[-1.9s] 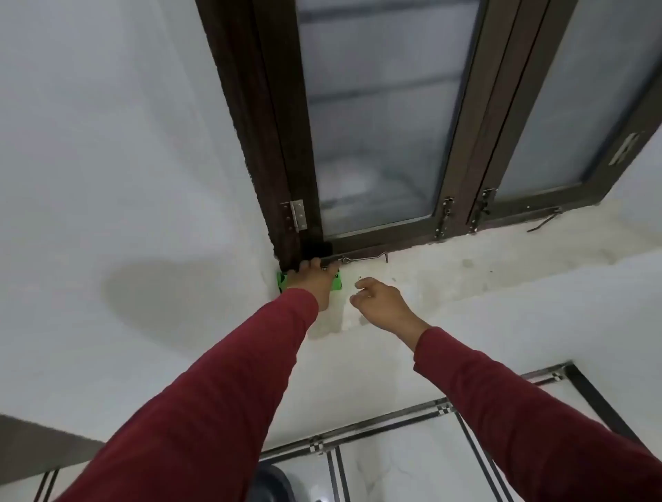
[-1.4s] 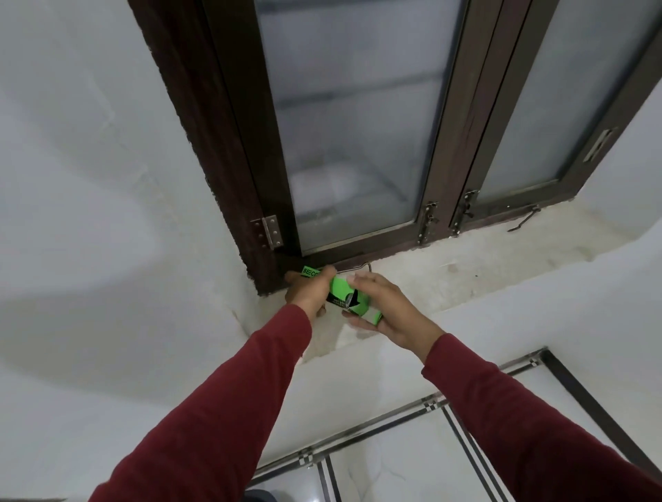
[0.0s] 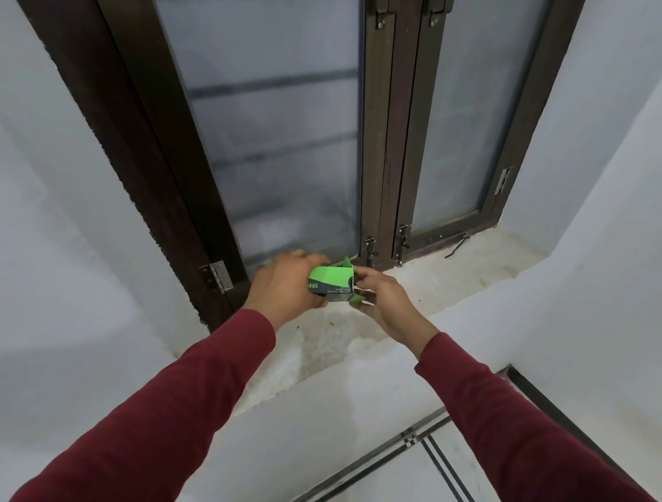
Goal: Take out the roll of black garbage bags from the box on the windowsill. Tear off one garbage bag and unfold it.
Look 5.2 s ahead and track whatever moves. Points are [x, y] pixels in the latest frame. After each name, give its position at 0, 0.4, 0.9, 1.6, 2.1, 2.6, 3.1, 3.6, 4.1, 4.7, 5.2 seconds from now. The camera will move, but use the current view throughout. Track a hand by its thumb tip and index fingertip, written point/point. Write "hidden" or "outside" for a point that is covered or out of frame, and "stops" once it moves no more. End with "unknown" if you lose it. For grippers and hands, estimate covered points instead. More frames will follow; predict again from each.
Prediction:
green and black garbage bag box: [329, 282] [340, 272] [300, 318] [274, 325] stops
roll of black garbage bags: hidden [359, 303] [378, 301] [312, 323] [306, 325] [309, 323] [319, 318] [323, 316] [320, 315] [312, 316] [319, 318]
black garbage bag: hidden hidden hidden [338, 313] [340, 316] [349, 319] [359, 313] [362, 312] [364, 308] stops
left hand: [327, 299]/[327, 261] [325, 280]/[330, 249] [303, 328]/[288, 305] [320, 312]/[325, 312] [307, 318]/[321, 311] [321, 316]/[329, 311] [326, 308]/[333, 305] [323, 304]/[332, 303] [334, 309]/[337, 306] [325, 310]/[332, 305] [322, 304]/[329, 302]
right hand: [358, 286]/[344, 271] [358, 283]/[346, 285] [378, 296]/[376, 301] [357, 312]/[354, 297] [340, 306]/[344, 308] [369, 299]/[359, 302] [375, 300]/[361, 291] [357, 300]/[370, 292] [369, 289]/[366, 287] [372, 298]/[370, 280] [354, 295]/[378, 294]

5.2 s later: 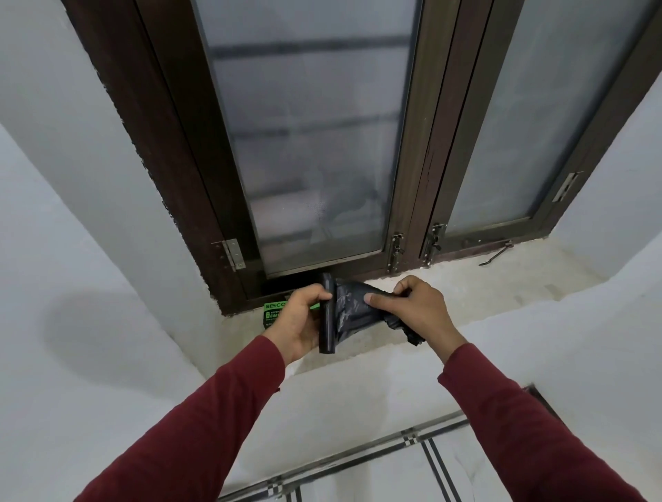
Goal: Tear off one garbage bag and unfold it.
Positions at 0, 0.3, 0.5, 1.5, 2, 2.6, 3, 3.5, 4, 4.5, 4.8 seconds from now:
roll of black garbage bags: [327, 314] [323, 317] [321, 317] [321, 321] [325, 325] [319, 302] [324, 301] [331, 298] [347, 285] [359, 284] [352, 283]
black garbage bag: [379, 309] [386, 317] [384, 325] [376, 324] [367, 317] [402, 309] [392, 300] [443, 288] [446, 278] stops
left hand: [332, 300]/[340, 298] [343, 304]/[349, 306] [345, 307]/[342, 302] [350, 312]/[347, 300] [354, 316]/[354, 306] [345, 287]/[343, 284] [345, 277]/[342, 275] [341, 273]/[330, 276] [330, 271]/[329, 272] [332, 274]/[334, 268] [325, 257]/[328, 261]
right hand: [368, 296]/[396, 298] [371, 303]/[385, 307] [373, 308]/[372, 295] [362, 314]/[376, 319] [362, 304]/[369, 319] [407, 292]/[407, 307] [398, 294]/[385, 279] [390, 277]/[382, 268] [362, 290]/[360, 283] [381, 289]/[371, 281] [395, 294]/[381, 299]

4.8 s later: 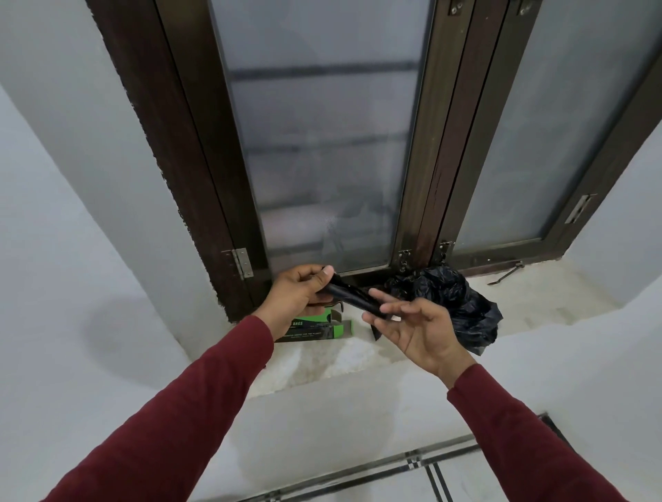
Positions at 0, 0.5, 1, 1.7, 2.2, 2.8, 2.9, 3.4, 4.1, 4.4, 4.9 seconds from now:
green and black garbage bag box: [308, 326] [308, 326] [299, 322] [306, 317] [295, 318] [298, 313] [297, 313] [297, 312] [300, 308] [296, 316] [273, 330]
roll of black garbage bags: [356, 296] [349, 291] [362, 308] [337, 290] [314, 300] hidden hidden hidden hidden hidden hidden
left hand: [330, 270]/[333, 274] [334, 265]/[334, 276] [334, 324]/[333, 320] [327, 307]/[316, 285] [317, 319]/[305, 286] [307, 307]/[292, 277] [305, 301]/[294, 277] [305, 313]/[295, 289] [311, 314]/[308, 286] [299, 296]/[286, 285] [240, 326]/[245, 325]
right hand: [398, 310]/[383, 314] [345, 305]/[343, 282] [369, 305]/[369, 297] [343, 293]/[339, 277] [316, 293]/[313, 286] [323, 280]/[324, 271] [310, 276]/[313, 267] [303, 290]/[306, 281] [305, 291]/[308, 290] [314, 295]/[313, 283] [277, 317]/[290, 310]

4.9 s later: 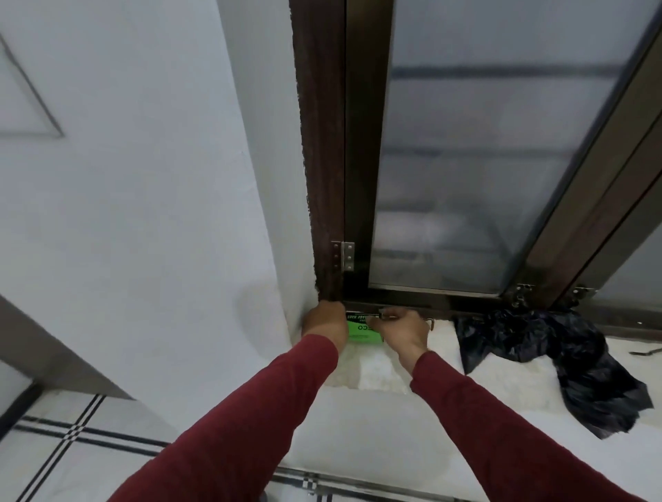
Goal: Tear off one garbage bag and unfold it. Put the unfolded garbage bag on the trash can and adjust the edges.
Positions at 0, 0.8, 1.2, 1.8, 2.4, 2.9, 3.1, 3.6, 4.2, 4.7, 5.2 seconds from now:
green and black garbage bag box: [359, 328] [346, 336] stops
black garbage bag: [564, 345] [589, 355] [624, 375] [507, 458] outside hidden hidden hidden hidden hidden hidden
left hand: [331, 316]/[334, 316] [489, 371]/[478, 337] [516, 315]/[516, 328] [491, 380]/[496, 377] outside outside outside outside outside outside outside
right hand: [366, 317]/[379, 314] [520, 372]/[499, 335] [521, 364]/[518, 339] [483, 479]/[479, 450] outside outside outside outside unknown

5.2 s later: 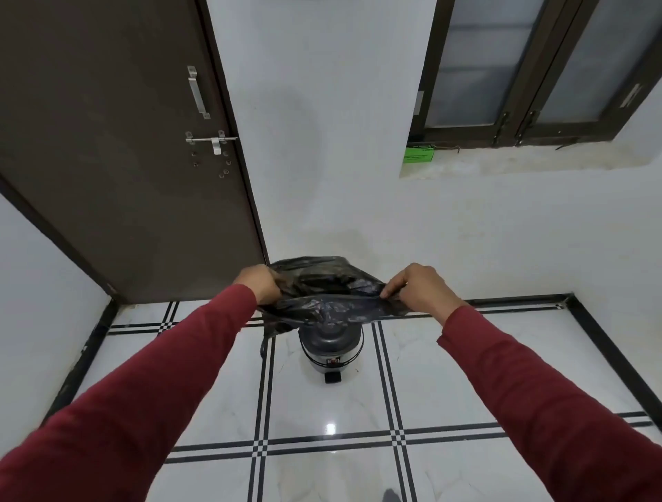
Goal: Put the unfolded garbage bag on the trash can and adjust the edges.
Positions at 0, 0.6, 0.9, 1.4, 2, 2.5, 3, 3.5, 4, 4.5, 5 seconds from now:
black garbage bag: [329, 295] [346, 354] [365, 206] [363, 301] [322, 330] [303, 300] [304, 288] [322, 299] [328, 298] [329, 309] [329, 312]
left hand: [275, 291]/[284, 282] [299, 317]/[296, 314] [320, 273]/[306, 247] [310, 273]/[303, 256] [272, 322]/[277, 313] [264, 282]/[263, 261] [256, 288]/[267, 266] [272, 291]/[276, 276] [302, 293]/[301, 277] [302, 317]/[304, 296] [310, 324]/[312, 302]
right hand: [407, 295]/[385, 297] [418, 339]/[417, 338] [414, 265]/[424, 244] [413, 243]/[420, 250] [376, 308]/[371, 288] [360, 274]/[360, 263] [347, 261]/[343, 266] [374, 285]/[373, 286] [364, 281]/[353, 277] [352, 308]/[353, 296] [348, 314]/[347, 298]

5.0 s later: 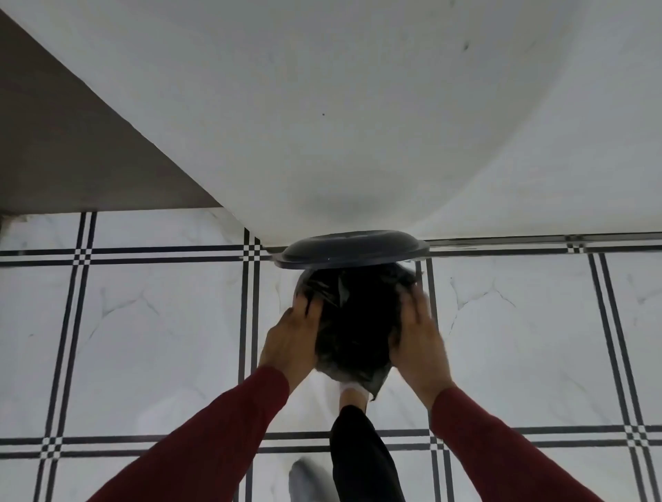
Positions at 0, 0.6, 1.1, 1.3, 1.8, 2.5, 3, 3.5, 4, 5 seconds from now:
black garbage bag: [355, 323] [353, 311] [355, 304] [353, 306] [353, 313] [351, 317] [350, 320] [346, 318] stops
left hand: [311, 347]/[316, 295] [293, 314]/[294, 273] [300, 282]/[295, 279] [297, 283]/[295, 291] [294, 338]/[295, 332] [292, 356]/[299, 356] [308, 374]/[305, 360] [295, 347]/[306, 343] [300, 340]/[304, 336] [292, 318]/[278, 319]
right hand: [398, 329]/[398, 289] [414, 314]/[414, 273] [418, 292]/[415, 296] [423, 298]/[426, 300] [413, 323]/[414, 325] [403, 352]/[402, 343] [388, 372]/[388, 353] [398, 347]/[387, 337] [422, 348]/[415, 345] [370, 302]/[361, 293]

